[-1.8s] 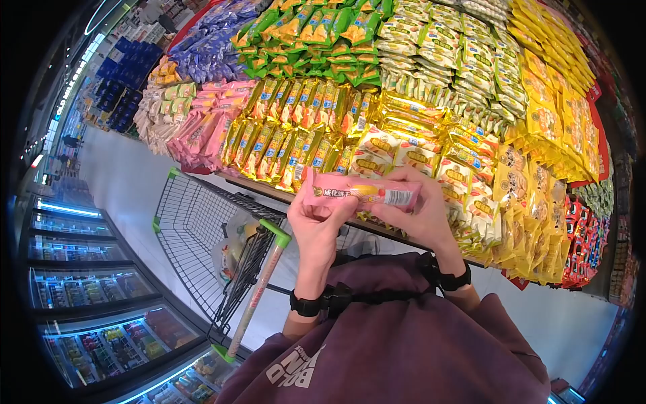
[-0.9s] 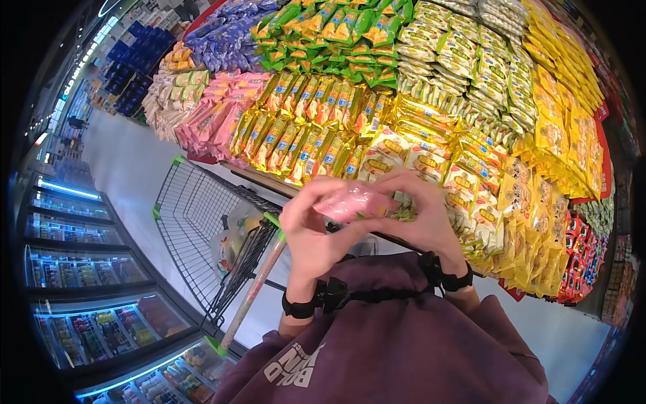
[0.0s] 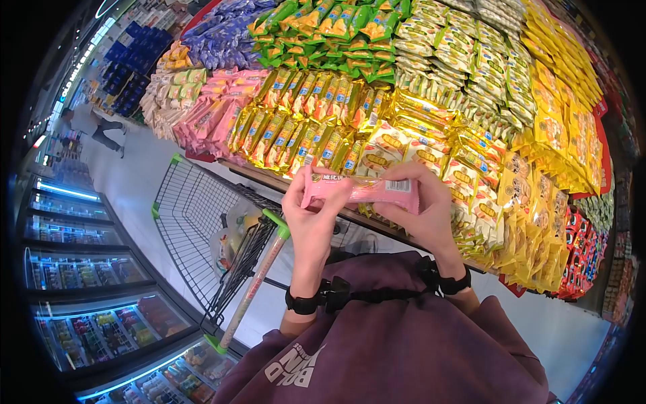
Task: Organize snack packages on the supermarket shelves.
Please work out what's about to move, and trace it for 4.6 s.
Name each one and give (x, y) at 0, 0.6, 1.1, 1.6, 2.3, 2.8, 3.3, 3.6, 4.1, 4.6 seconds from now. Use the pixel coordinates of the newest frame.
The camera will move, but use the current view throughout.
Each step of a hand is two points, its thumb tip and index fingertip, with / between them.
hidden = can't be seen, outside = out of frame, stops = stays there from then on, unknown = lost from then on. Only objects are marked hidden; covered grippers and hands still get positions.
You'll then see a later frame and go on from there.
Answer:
pink wafer packet: (360, 191) (375, 182) (364, 186) (363, 179) (359, 180) (357, 175) (337, 187) (317, 189) (270, 161) (231, 154)
wire shopping cart with green corners: (213, 233) (213, 233) (213, 233) (213, 233) (213, 233) (213, 233) (213, 233) (204, 208) (196, 203) (179, 195)
left hand: (349, 186)/(333, 175) (353, 201)/(341, 169) (347, 205)/(325, 175) (356, 196)/(339, 168) (356, 186)/(341, 161) (345, 175)/(335, 154) (336, 195)/(324, 168) (285, 236)/(265, 237) (277, 260)/(271, 251) (256, 240)/(253, 231)
right hand: (376, 205)/(386, 176) (377, 195)/(409, 144) (374, 202)/(389, 166) (378, 177)/(391, 159) (368, 185)/(379, 171) (366, 188)/(378, 167) (353, 207)/(357, 182) (329, 205)/(332, 181) (278, 178)/(284, 156) (236, 167)/(240, 148)

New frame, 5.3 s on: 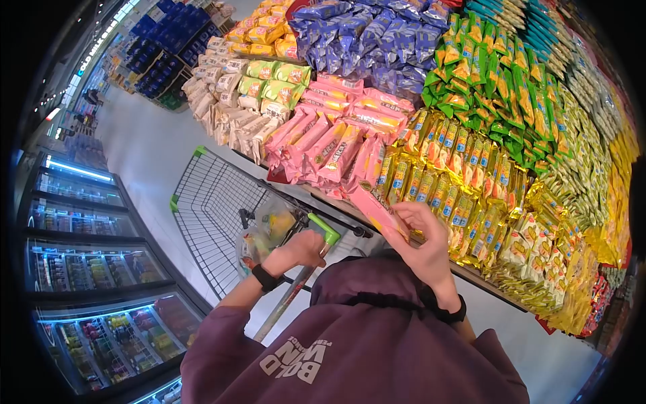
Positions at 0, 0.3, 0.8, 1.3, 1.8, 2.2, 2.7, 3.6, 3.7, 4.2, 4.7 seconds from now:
pink wafer packet: (380, 213) (405, 202) (381, 182) (315, 184) (306, 179) (316, 180) (341, 171) (340, 160) (336, 161) (322, 148) (319, 141)
wire shopping cart with green corners: (238, 224) (234, 221) (228, 214) (216, 215) stops
left hand: (321, 267)/(313, 255) (304, 254)/(297, 246) (329, 226)/(317, 197) (341, 215)/(331, 202) (341, 213)/(334, 198) (338, 216)/(335, 196) (335, 183)/(336, 165) (325, 172)/(329, 162) (326, 173)/(330, 163) (324, 175)/(328, 164) (332, 190)/(332, 163)
right hand: (386, 230)/(395, 207) (385, 224)/(395, 204) (380, 218)/(390, 194) (354, 203)/(380, 167) (346, 191)/(362, 167) (334, 200)/(352, 169) (373, 177)/(387, 158) (365, 160)/(375, 146) (359, 159)/(369, 146) (338, 157)/(369, 132) (336, 181)/(346, 149)

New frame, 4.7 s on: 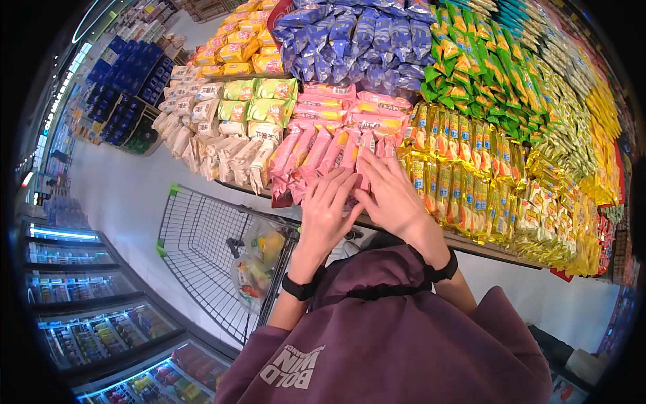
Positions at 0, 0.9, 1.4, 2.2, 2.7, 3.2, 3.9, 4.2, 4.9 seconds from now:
left hand: (356, 204)/(355, 176) (343, 186)/(343, 168) (340, 181)/(334, 164) (302, 159)/(298, 148) (313, 155)/(302, 139) (325, 176)/(312, 159) (319, 175)/(308, 157) (320, 176)/(308, 156) (345, 182)/(341, 168)
right hand: (360, 194)/(363, 159) (350, 193)/(347, 159) (357, 199)/(364, 154) (331, 194)/(327, 157) (331, 197)/(324, 163) (307, 123)/(306, 121) (289, 145)/(288, 141) (290, 141)/(288, 138) (348, 144)/(326, 127)

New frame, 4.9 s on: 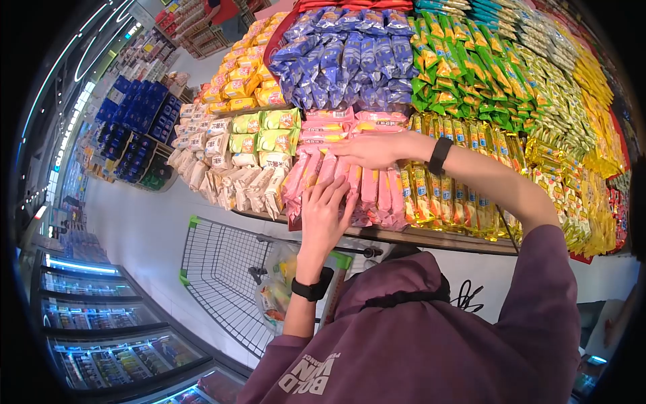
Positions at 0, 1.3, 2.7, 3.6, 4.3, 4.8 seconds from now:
left hand: (352, 197)/(347, 185) (398, 218)/(399, 199) (397, 218)/(401, 202) (425, 304)/(426, 299) (436, 250)/(435, 242) (417, 224)/(418, 217)
right hand: (352, 162)/(330, 150) (391, 159)/(388, 152) (373, 167)/(360, 160) (436, 301)/(436, 296) (459, 270)/(455, 262) (434, 249)/(430, 230)

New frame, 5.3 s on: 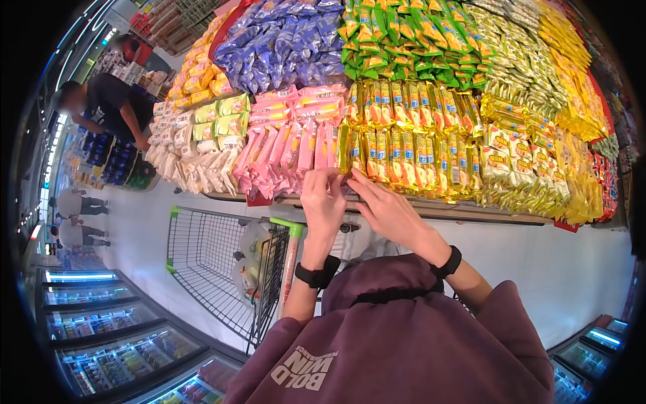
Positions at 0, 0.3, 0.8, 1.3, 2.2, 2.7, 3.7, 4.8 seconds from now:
wire shopping cart with green corners: (228, 269) (228, 269) (228, 269) (228, 269) (228, 269) (228, 269) (228, 269) (207, 267)
left hand: (337, 180)/(336, 173) (347, 175)/(347, 172) (370, 182)/(371, 169) (355, 180)/(359, 159) (358, 103)/(346, 94) (365, 106)/(353, 98) (301, 236)/(294, 233) (250, 249)/(248, 250)
right hand: (360, 206)/(355, 182) (364, 206)/(359, 185) (381, 173)/(375, 151) (369, 178)/(368, 149) (389, 114)/(388, 103) (379, 116)/(385, 110) (358, 256)/(337, 247) (267, 248)/(267, 244)

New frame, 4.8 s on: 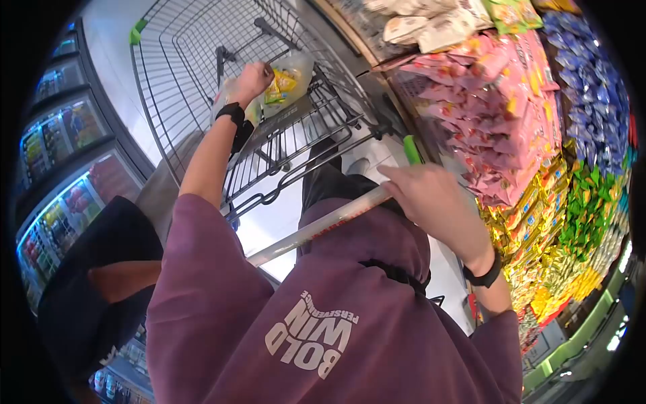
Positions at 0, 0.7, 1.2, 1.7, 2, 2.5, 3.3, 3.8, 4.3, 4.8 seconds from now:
wire shopping cart with green corners: (237, 106) (241, 79) stops
clear plastic bag of snacks: (273, 89) (242, 89) (241, 76) (536, 309) stops
green snack bar packet: hidden hidden (268, 78) (283, 105) (449, 188) (558, 257) (552, 269) (548, 275) (548, 276) (548, 282)
left hand: (273, 77)/(267, 74) (254, 80)/(251, 77) (252, 82)/(249, 79) (280, 83)/(280, 93) (427, 186)/(434, 166) (564, 249)/(562, 238) (546, 267)/(562, 265) (542, 277)/(554, 266) (543, 287)/(556, 273) (544, 288)/(557, 275)
right hand: (391, 185)/(391, 175) (279, 93)/(274, 88) (267, 87)/(270, 87) (301, 108)/(303, 98) (463, 216)/(467, 189) (564, 268)/(562, 257) (547, 277)/(551, 279) (544, 282)/(556, 276) (539, 285)/(547, 272) (547, 285)/(546, 279)

